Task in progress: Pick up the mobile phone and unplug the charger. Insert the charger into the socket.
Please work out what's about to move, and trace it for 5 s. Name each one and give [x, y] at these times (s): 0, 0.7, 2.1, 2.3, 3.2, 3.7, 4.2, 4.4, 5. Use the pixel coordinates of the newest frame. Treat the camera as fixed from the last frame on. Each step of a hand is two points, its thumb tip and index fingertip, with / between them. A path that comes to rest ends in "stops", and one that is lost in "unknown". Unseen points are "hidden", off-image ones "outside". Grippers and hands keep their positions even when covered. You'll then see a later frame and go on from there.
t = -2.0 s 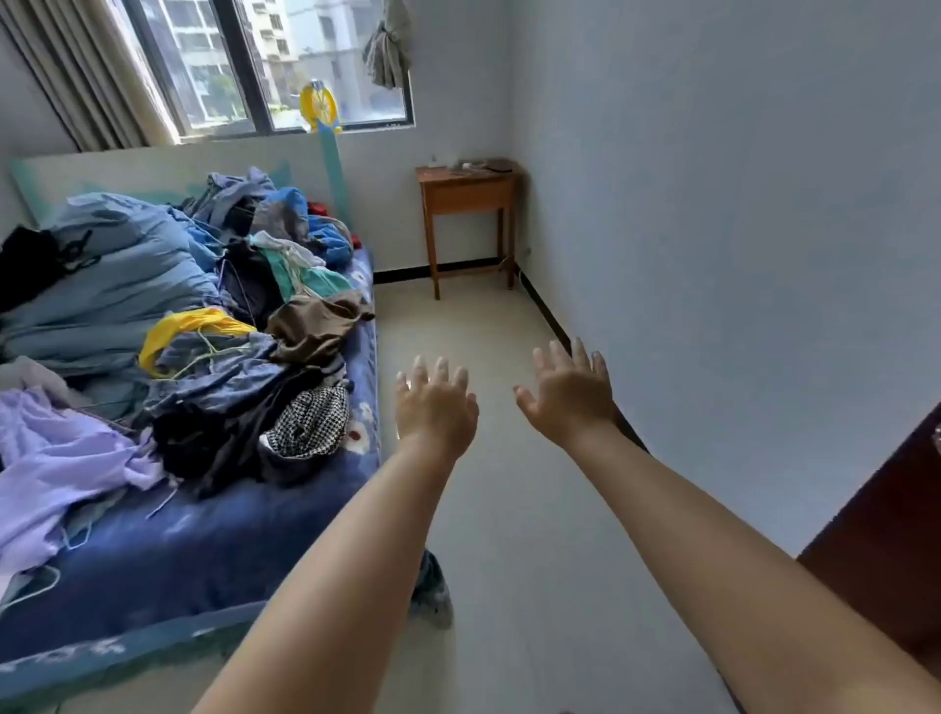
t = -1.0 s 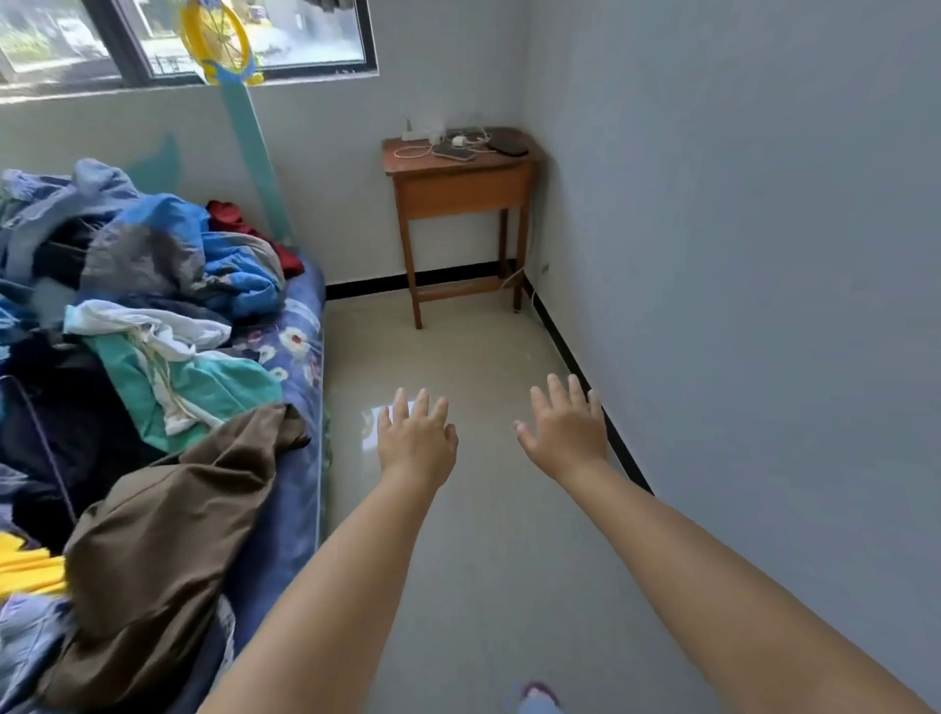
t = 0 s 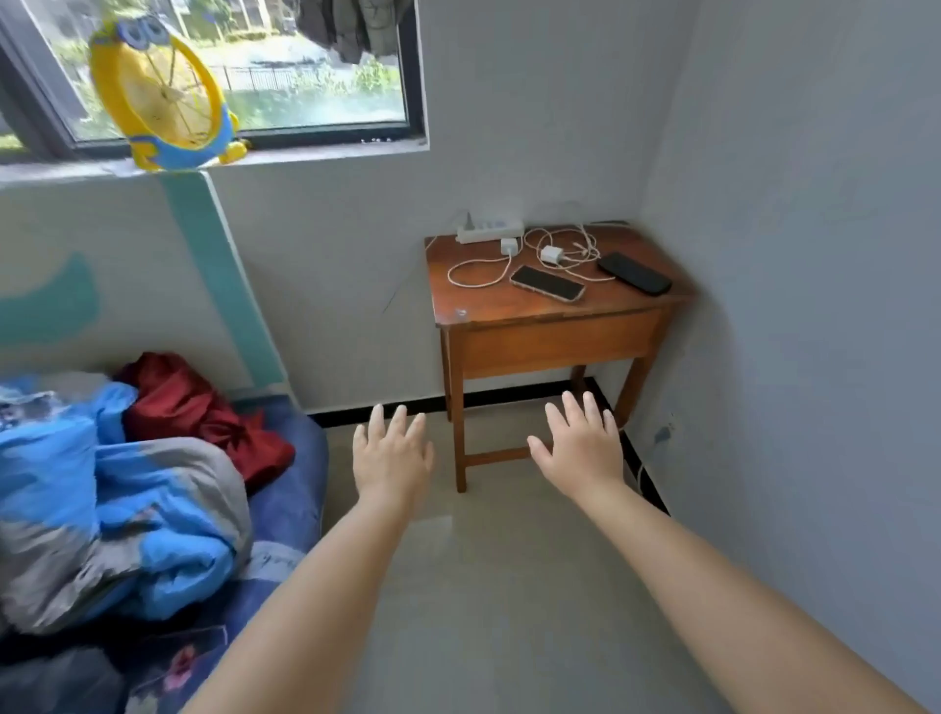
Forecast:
smartphone in clear case: [547, 284] [547, 284] [506, 256] [485, 261] [471, 264] [463, 266] [470, 259] [467, 265] [444, 251]
white charger adapter: [509, 246] [509, 246] [509, 246] [509, 246] [513, 245] [509, 243] [539, 235] [524, 248] [535, 233]
white charging cable: [454, 281] [454, 281] [454, 281] [454, 281] [454, 281] [493, 269] [505, 250] [493, 268] [512, 259]
left hand: [428, 436]/[419, 404] [440, 278]/[440, 266] [463, 261]/[469, 257] [448, 258]/[452, 257] [460, 252]/[458, 251] [477, 233]/[480, 223] [492, 256]/[488, 247] [478, 277]/[490, 264] [471, 245]/[457, 266]
right hand: [532, 436]/[550, 402] [501, 278]/[515, 267] [490, 251]/[515, 239] [465, 257]/[489, 244] [506, 244]/[518, 239] [504, 245]/[512, 233] [533, 238]/[541, 224] [519, 250]/[525, 237] [541, 226]/[546, 221]

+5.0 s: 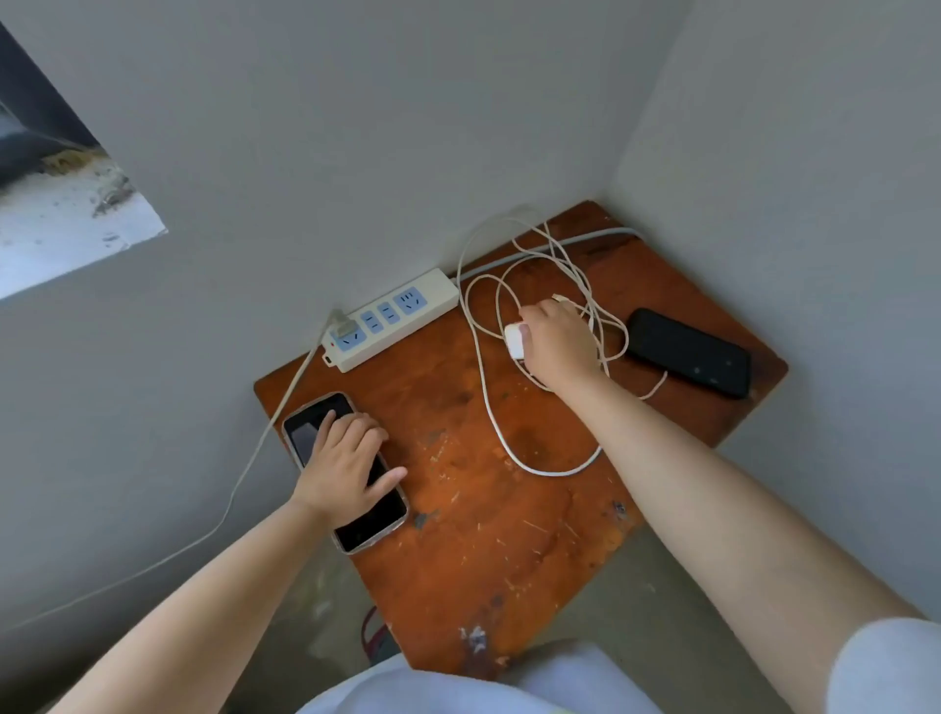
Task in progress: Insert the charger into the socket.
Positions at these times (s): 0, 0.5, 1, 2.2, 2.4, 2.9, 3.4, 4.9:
white charger adapter: [516, 340] [488, 412] [484, 350] [403, 333] [400, 338] [400, 332] [387, 340] [385, 350]
white charging cable: [532, 471] [481, 522] [470, 514] [498, 477] [497, 477] [480, 478] [470, 481] [445, 489]
left hand: [415, 455]/[376, 462] [383, 352]/[377, 324] [387, 359]/[371, 332] [349, 347]/[353, 349] [351, 347]/[356, 347] [349, 345]/[354, 353] [346, 344]/[350, 359] [361, 388]/[335, 354]
right hand: [529, 329]/[529, 305] [498, 431]/[470, 381] [480, 373]/[483, 323] [414, 314]/[381, 305] [410, 327]/[375, 313] [405, 330]/[369, 306] [396, 338]/[360, 314] [394, 346]/[354, 313]

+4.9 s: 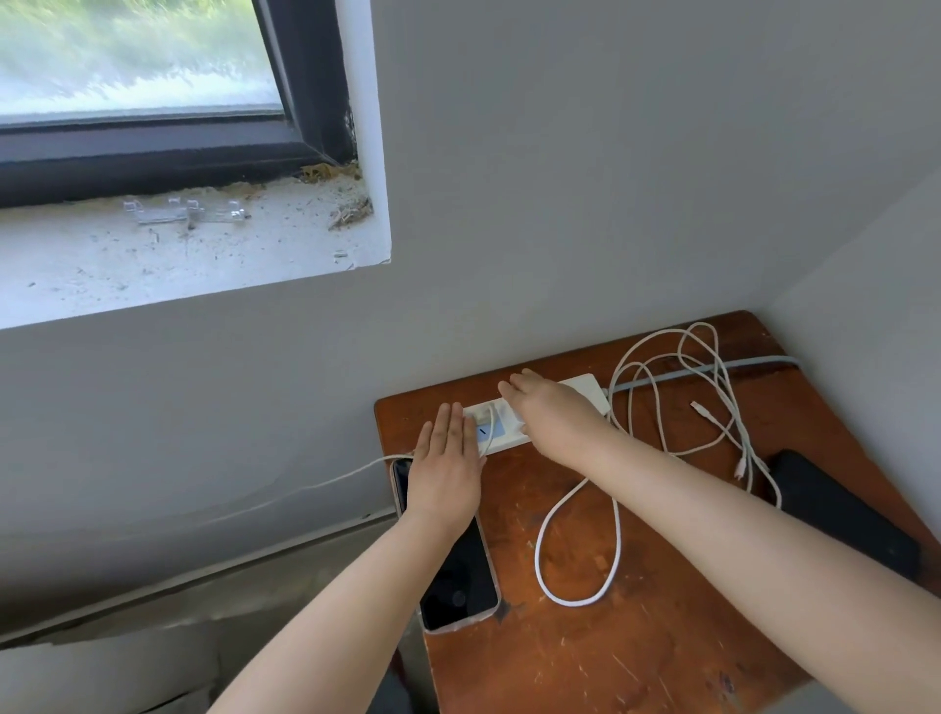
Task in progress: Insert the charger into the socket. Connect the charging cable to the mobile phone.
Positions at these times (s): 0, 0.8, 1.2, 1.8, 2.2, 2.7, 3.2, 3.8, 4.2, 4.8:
smartphone in clear case: [453, 556] [453, 556] [453, 556] [444, 532] [439, 532] stops
white charging cable: [556, 599] [547, 592] [544, 587] [532, 587] [533, 614] [553, 560] [519, 490] [649, 399] [561, 342] [574, 501]
left hand: [479, 444]/[463, 400] [477, 437]/[464, 392] [468, 440]/[461, 390] [474, 521]/[449, 466] [485, 520]/[462, 467] [543, 560]/[540, 549] [458, 483]/[414, 431] [609, 434]/[592, 440] [485, 440]/[484, 406] [460, 531]/[447, 558]
right hand: [527, 413]/[496, 368] [533, 413]/[512, 393] [526, 396]/[517, 400] [604, 533]/[589, 524] [576, 554]/[571, 572] [626, 517]/[610, 511] [617, 454]/[595, 435] [699, 391]/[686, 400] [652, 392]/[659, 401] [696, 466]/[699, 486]

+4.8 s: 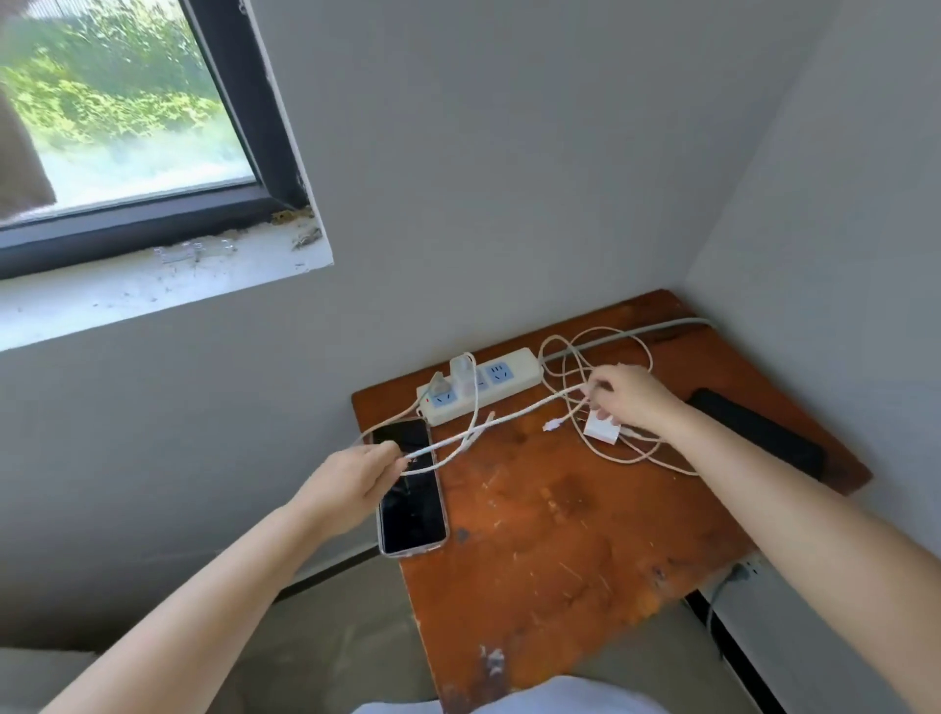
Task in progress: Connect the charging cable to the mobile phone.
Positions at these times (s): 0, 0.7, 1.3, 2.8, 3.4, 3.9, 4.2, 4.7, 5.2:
smartphone in clear case: [409, 487] [406, 486] [412, 522] [444, 522] [438, 530] [441, 534] [442, 532] [442, 540] [446, 546]
white charging cable: [491, 423] [538, 621] [529, 629] [500, 670] [506, 655] [507, 654] [510, 658] [515, 656] [519, 659]
left hand: [404, 452]/[395, 474] [440, 485]/[375, 454] [401, 508]/[405, 505] [450, 577]/[467, 500] [452, 585]/[449, 507] [456, 589]/[452, 512] [456, 587]/[454, 508] [454, 594]/[458, 517] [448, 607]/[459, 522]
right hand: [584, 386]/[592, 403] [599, 504]/[603, 502] [550, 444]/[546, 443] [546, 537]/[543, 520] [525, 523]/[517, 508] [522, 518]/[515, 503] [521, 515]/[516, 502] [540, 537]/[534, 524] [532, 541]/[527, 530]

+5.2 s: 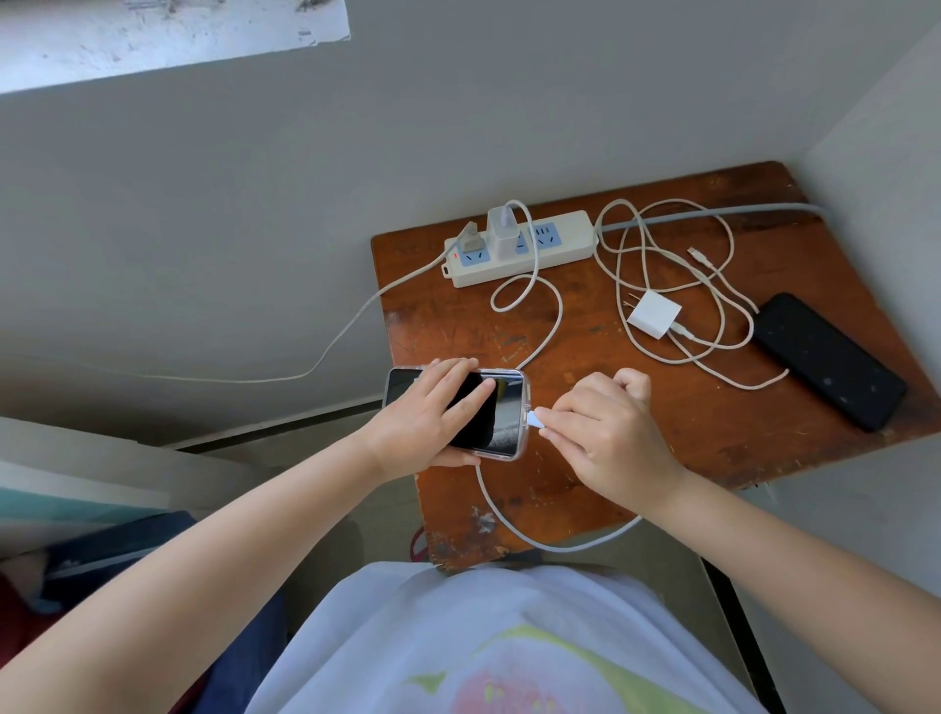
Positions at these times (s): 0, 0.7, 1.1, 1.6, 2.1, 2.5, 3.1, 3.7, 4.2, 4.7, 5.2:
smartphone in clear case: [456, 412] [461, 418] [463, 424] [454, 383] [445, 384] [437, 381] stops
white charging cable: [512, 529] [513, 529] [514, 532] [514, 545] [495, 563] [495, 563] [495, 563] [495, 563] [487, 569] [497, 503] [499, 521]
left hand: [449, 469]/[472, 391] [459, 470]/[478, 397] [461, 476]/[480, 402] [457, 418]/[507, 366] [432, 411]/[497, 395] [429, 420]/[482, 395] [421, 448]/[413, 399] [465, 444]/[419, 379] [495, 439]/[407, 363] [483, 432]/[411, 356] [479, 412]/[418, 350]
right hand: [548, 425]/[545, 413] [553, 432]/[547, 413] [558, 437]/[552, 422] [539, 467]/[538, 438] [537, 439]/[527, 433] [511, 405]/[514, 387] [521, 421]/[517, 392] [522, 415]/[515, 387] [536, 423]/[518, 413] [600, 372]/[576, 375] [565, 390]/[544, 371]

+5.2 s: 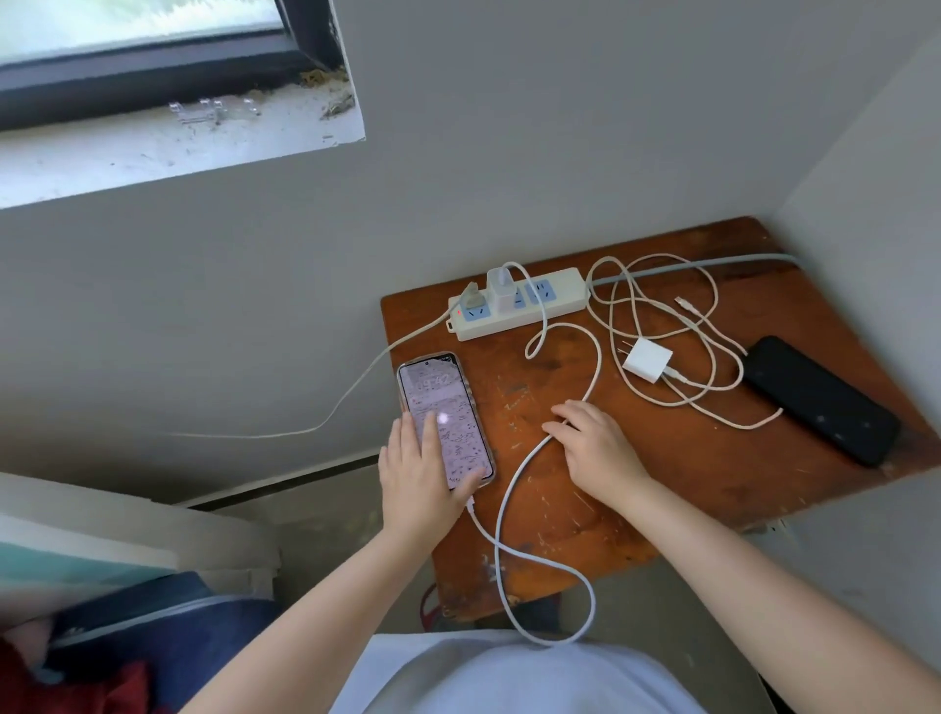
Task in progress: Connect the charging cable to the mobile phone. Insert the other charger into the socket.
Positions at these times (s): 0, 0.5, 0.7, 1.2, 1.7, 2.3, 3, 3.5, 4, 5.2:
white charger adapter: [647, 359] [647, 359] [647, 359] [647, 359] [643, 358] [586, 292] [559, 282] [543, 265] [542, 270] [536, 272]
left hand: [485, 459]/[425, 402] [569, 437]/[575, 404] [606, 433]/[597, 390] [614, 437]/[586, 391] [588, 437]/[558, 395] [546, 372]/[493, 336] [503, 336]/[474, 302] stops
right hand: [567, 436]/[546, 418] [667, 450]/[658, 423] [719, 445]/[711, 421] [700, 379]/[694, 362] [637, 375]/[644, 330] [585, 302]/[578, 271] [567, 302]/[551, 268] [549, 255]/[542, 251] [585, 283]/[555, 254] [562, 270]/[531, 249]

